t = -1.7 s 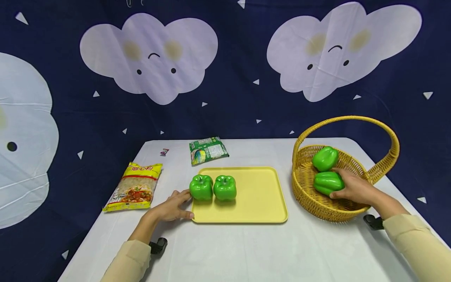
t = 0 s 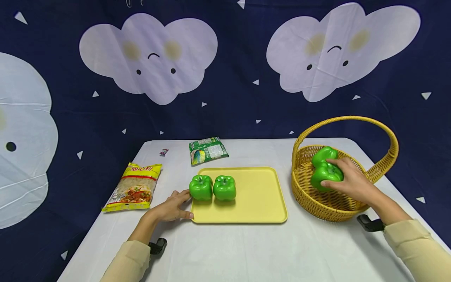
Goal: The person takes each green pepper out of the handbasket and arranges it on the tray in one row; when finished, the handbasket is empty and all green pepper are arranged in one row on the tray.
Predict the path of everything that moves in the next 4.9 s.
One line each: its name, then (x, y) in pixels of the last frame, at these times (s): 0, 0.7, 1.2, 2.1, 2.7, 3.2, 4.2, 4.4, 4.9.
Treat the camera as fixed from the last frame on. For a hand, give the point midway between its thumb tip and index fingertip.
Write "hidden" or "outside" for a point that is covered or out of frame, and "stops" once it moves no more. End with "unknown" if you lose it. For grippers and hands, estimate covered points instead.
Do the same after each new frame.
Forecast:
green bell pepper: (326, 177) (316, 173) (303, 172) (273, 178) (259, 185) (251, 187) stops
right hand: (326, 171) (314, 169) (301, 169) (272, 174) (257, 181) (250, 182) stops

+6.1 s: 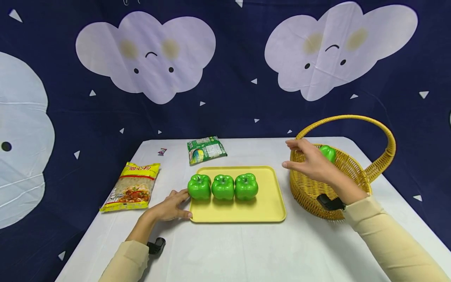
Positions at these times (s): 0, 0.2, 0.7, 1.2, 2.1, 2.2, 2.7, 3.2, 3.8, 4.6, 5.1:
green bell pepper: (326, 154) (326, 154) (326, 154) (326, 154) (322, 158) (322, 158) (321, 158) (320, 159) (322, 163) (325, 167) (324, 168)
right hand: (286, 154) (291, 153) (304, 151) (311, 148) (320, 144) (320, 144) (319, 146) (319, 151) (323, 156) (325, 161) (324, 161)

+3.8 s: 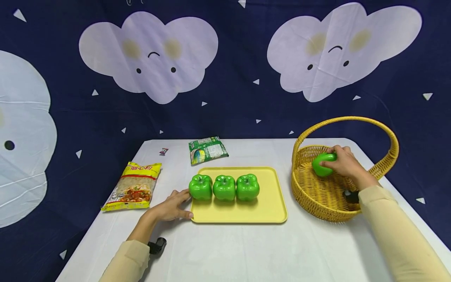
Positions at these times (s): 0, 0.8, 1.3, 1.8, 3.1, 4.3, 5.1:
green bell pepper: (325, 164) (327, 168) (327, 170) (328, 172) (327, 167) (311, 164) (293, 173)
right hand: (325, 157) (327, 163) (326, 162) (324, 168) (325, 159) (312, 160) (293, 171)

